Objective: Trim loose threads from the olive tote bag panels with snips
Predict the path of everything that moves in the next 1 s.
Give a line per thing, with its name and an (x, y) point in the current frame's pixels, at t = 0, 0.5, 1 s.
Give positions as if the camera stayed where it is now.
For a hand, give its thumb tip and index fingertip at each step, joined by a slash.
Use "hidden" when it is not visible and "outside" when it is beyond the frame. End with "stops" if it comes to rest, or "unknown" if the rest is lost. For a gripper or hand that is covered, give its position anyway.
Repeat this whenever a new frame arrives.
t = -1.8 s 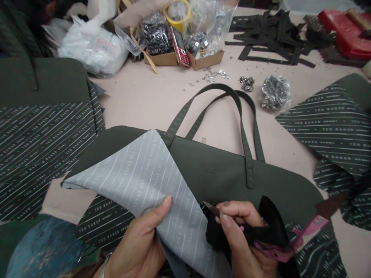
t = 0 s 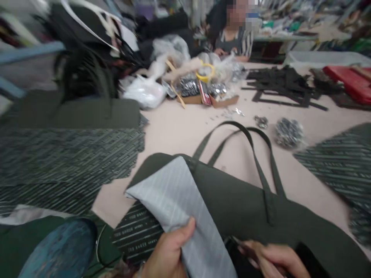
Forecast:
olive tote bag panel with striped print: (206, 220) (105, 139) (67, 146)
left hand: (196, 218)/(206, 219) (24, 118)/(38, 120) (141, 180)/(138, 165)

